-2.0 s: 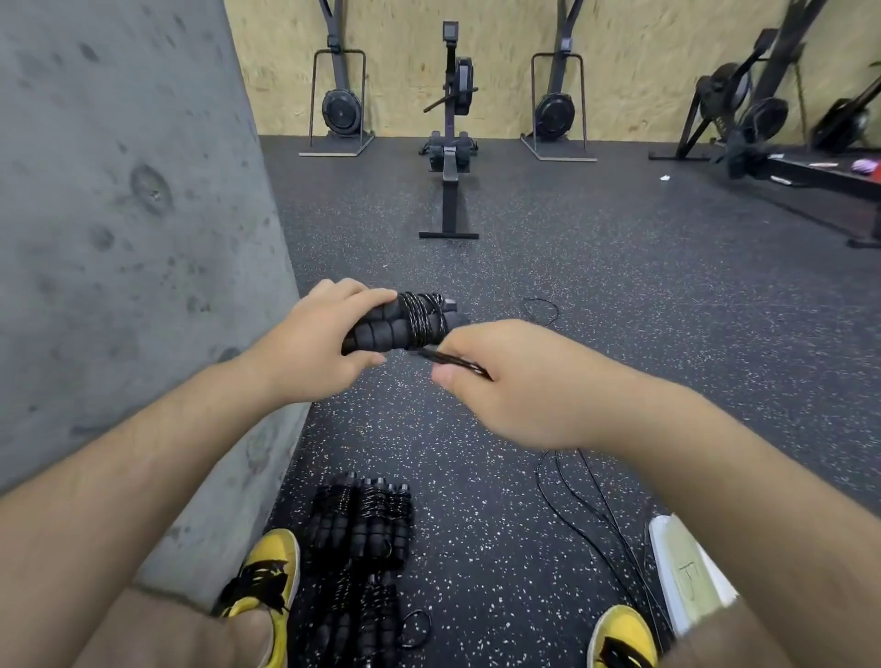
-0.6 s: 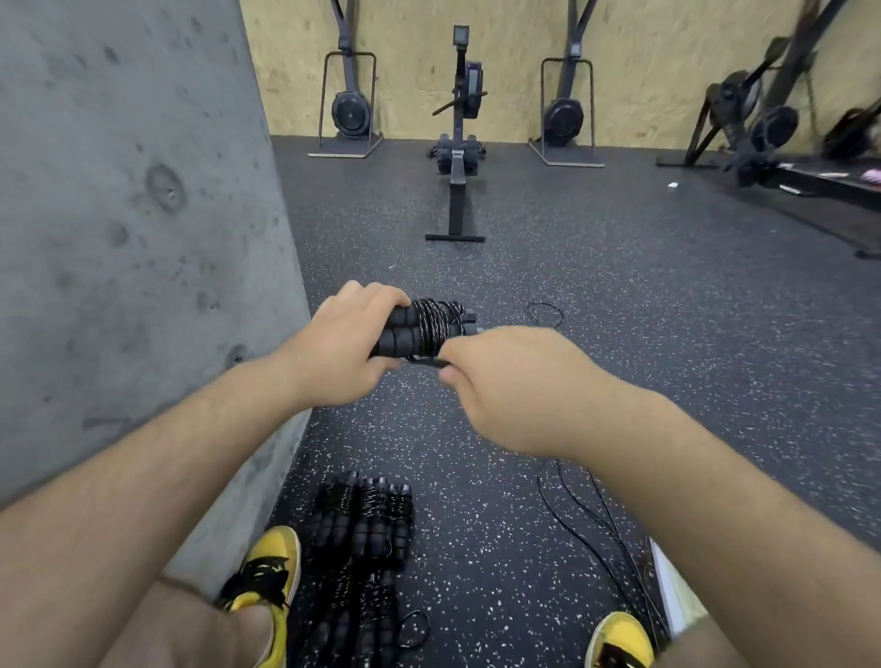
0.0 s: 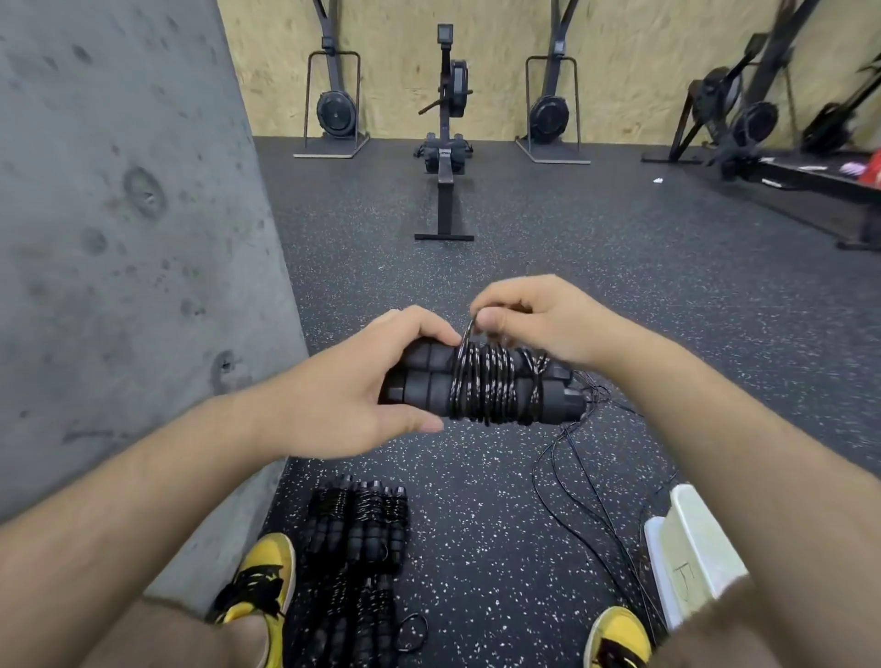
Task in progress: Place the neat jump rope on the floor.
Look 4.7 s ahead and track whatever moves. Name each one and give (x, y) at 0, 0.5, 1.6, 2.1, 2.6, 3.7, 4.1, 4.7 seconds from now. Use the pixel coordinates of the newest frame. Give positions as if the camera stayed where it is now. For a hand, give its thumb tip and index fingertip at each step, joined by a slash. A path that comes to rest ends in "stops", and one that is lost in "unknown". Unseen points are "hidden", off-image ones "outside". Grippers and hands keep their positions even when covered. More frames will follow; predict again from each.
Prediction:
black jump rope with foam handles: (475, 383) (437, 281) (412, 250) (416, 252) (415, 254) (410, 281) (419, 316) (420, 296)
left hand: (445, 426)/(459, 344) (428, 322)/(404, 263) (394, 262)/(408, 209) (415, 281)/(405, 197) (422, 282)/(409, 203) (433, 306)/(427, 236) (450, 341)/(448, 269) (443, 343)/(406, 253)
right hand: (471, 321)/(468, 329) (433, 335)/(417, 353) (411, 309)/(389, 254) (452, 282)/(449, 266) (446, 296)/(446, 293) (420, 289)/(407, 266) (425, 288)/(431, 286) (442, 303)/(434, 292)

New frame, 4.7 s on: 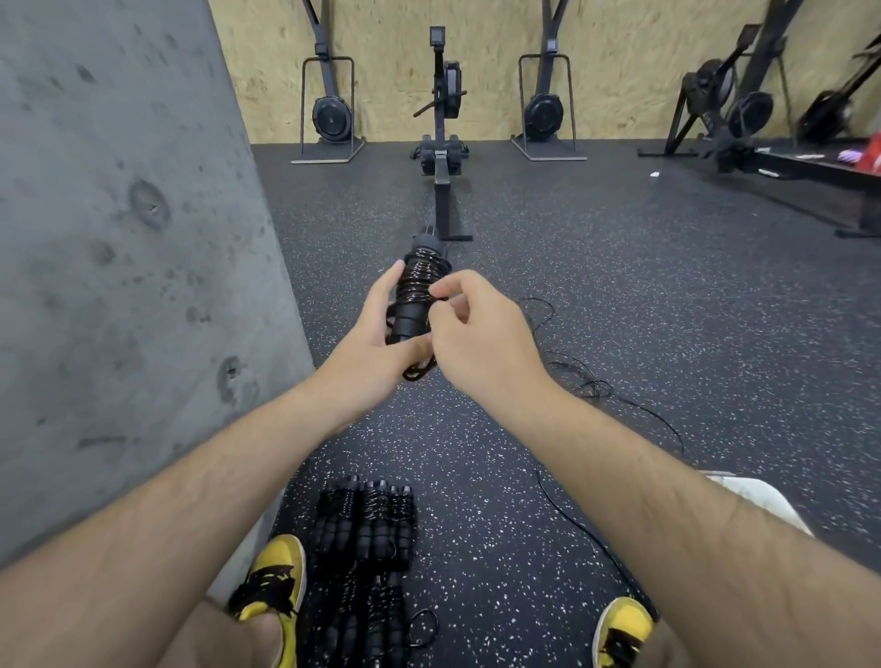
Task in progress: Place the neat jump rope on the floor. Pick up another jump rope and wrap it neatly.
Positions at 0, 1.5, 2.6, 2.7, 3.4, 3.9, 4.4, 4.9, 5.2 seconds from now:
black jump rope with foam handles: (418, 296) (362, 585) (383, 614) stops
black jump rope with foam handles: hidden (672, 667) (672, 667) (672, 667) (649, 577) (646, 567) (624, 541) (538, 463) (468, 464)
left hand: (442, 341)/(404, 255) (353, 597)/(353, 571) (483, 548)/(491, 549) (520, 549)/(529, 551) (647, 578)/(652, 579) (634, 564)/(636, 568) (611, 478)/(629, 489) (493, 357)/(503, 332) (438, 346)/(449, 351)
right hand: (440, 302)/(432, 292) (362, 594)/(363, 565) (495, 551)/(488, 548) (531, 550)/(526, 549) (658, 597)/(655, 590) (659, 570)/(661, 562) (616, 464)/(616, 469) (504, 363)/(508, 376) (445, 352)/(449, 363)

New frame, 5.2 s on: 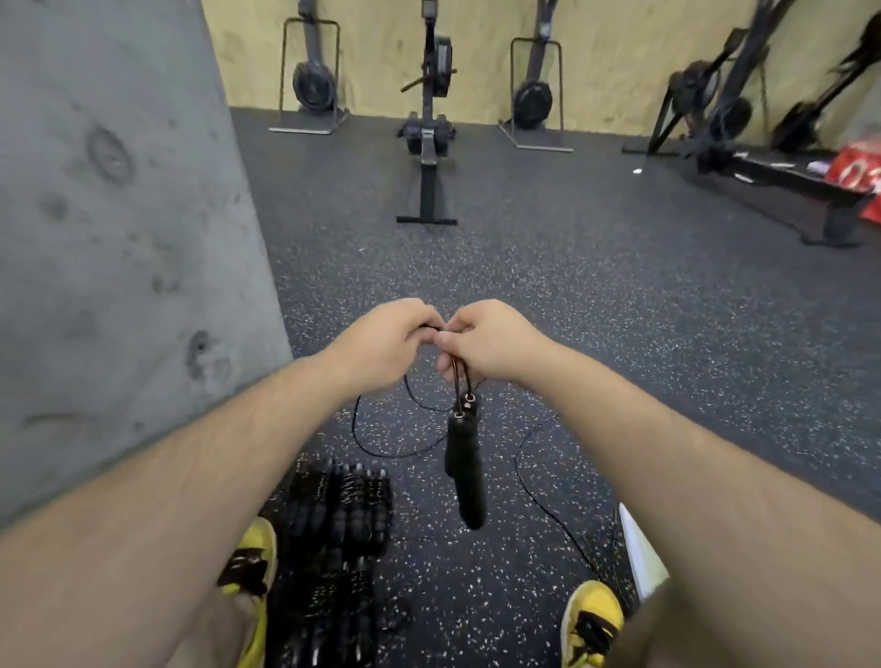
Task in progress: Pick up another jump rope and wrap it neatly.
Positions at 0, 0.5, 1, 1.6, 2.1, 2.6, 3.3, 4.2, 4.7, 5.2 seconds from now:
black jump rope with foam handles: (465, 457) (416, 389) (425, 374) (450, 319) (453, 321) (466, 297) (461, 262) (365, 282) (399, 285) (418, 281)
left hand: (428, 331)/(439, 336) (417, 297)/(417, 295) (453, 304)/(447, 313) (411, 252)/(416, 277) (438, 344)/(446, 303) (442, 332)/(443, 274) (459, 311)/(437, 259) (386, 320)/(383, 262) (399, 326)/(389, 266) (405, 323)/(393, 269)
right hand: (437, 338)/(440, 350) (419, 298)/(425, 298) (451, 270)/(444, 284) (423, 350)/(456, 310) (445, 345)/(461, 310) (466, 324)/(482, 285) (469, 302)/(530, 195) (410, 323)/(419, 335) (445, 299)/(469, 318) (438, 328)/(464, 264)

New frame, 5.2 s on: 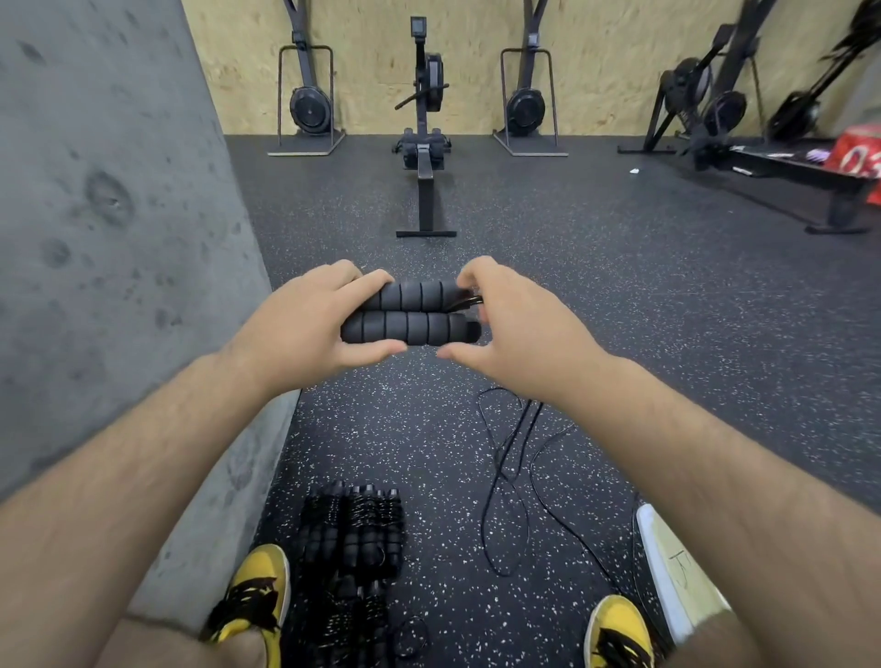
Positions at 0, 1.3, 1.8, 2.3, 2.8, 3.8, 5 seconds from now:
black jump rope with foam handles: (406, 313) (419, 341) (430, 299) (385, 297) (420, 361) (372, 299) (441, 348)
left hand: (403, 346)/(388, 293) (430, 368)/(409, 309) (446, 328)/(417, 282) (402, 326)/(359, 280) (431, 386)/(406, 328) (392, 321)/(347, 293) (455, 376)/(448, 327)
right hand: (435, 350)/(459, 284) (464, 305)/(466, 310) (466, 329)/(460, 345) (444, 355)/(448, 381) (468, 298)/(466, 304) (423, 352)/(443, 380) (461, 367)/(441, 360)

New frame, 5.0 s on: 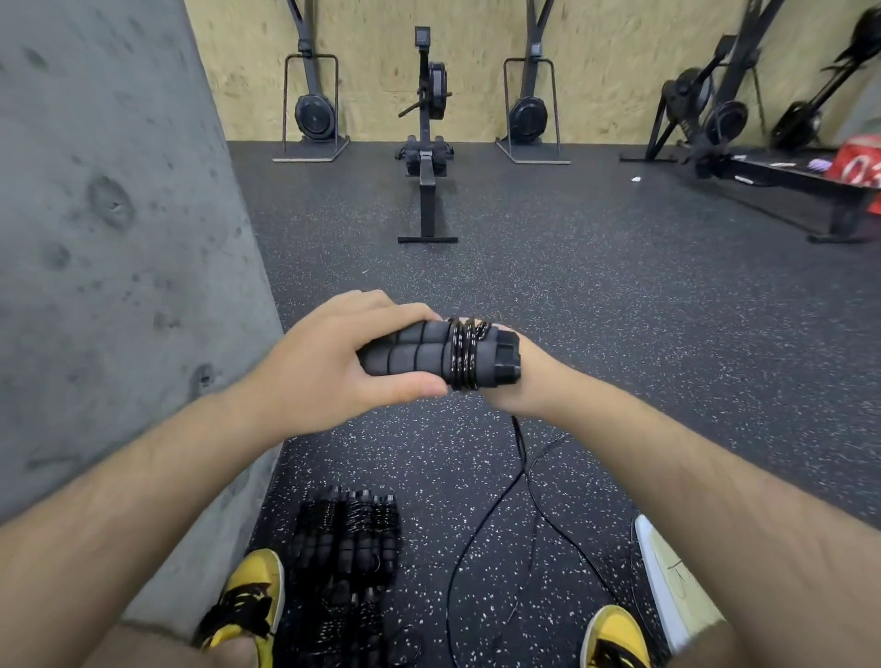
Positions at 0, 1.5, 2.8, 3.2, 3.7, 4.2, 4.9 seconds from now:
black jump rope with foam handles: (434, 353) (405, 351) (385, 306) (379, 324) (436, 375) (438, 315) (371, 329)
left hand: (445, 381)/(440, 331) (410, 376)/(389, 330) (385, 338)/(374, 277) (384, 355)/(373, 292) (426, 411)/(442, 331) (422, 362)/(417, 280) (366, 363)/(368, 299)
right hand: (454, 372)/(435, 365) (448, 339)/(462, 353) (411, 360)/(402, 390) (400, 378)/(426, 404) (462, 301)/(461, 311) (451, 349)/(445, 376) (427, 344)/(442, 352)

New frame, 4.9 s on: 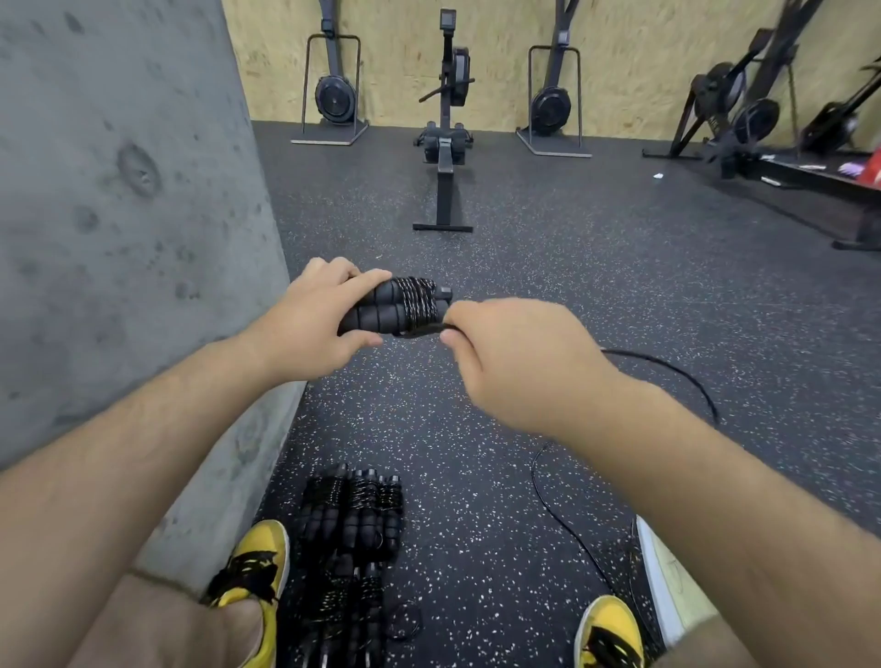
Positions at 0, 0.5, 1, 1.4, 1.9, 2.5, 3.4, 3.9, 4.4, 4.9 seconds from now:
black jump rope with foam handles: (390, 306) (458, 366) (432, 293) (390, 307) (471, 363) (439, 266) (412, 218) (411, 204) (424, 211) (415, 218)
left hand: (382, 340)/(386, 277) (431, 402)/(461, 325) (410, 336)/(407, 265) (371, 343)/(378, 283) (426, 394)/(458, 325) (430, 311)/(398, 234) (384, 235)/(412, 189) (380, 223)/(415, 174) (393, 226)/(426, 179) (387, 229)/(419, 185)
right hand: (445, 321)/(459, 331) (485, 272)/(484, 281) (423, 361)/(428, 381) (436, 331)/(457, 351) (470, 276)/(479, 275) (424, 324)/(418, 335) (445, 258)/(443, 192) (467, 262)/(454, 248) (467, 268)/(456, 254) (449, 284)/(436, 284)

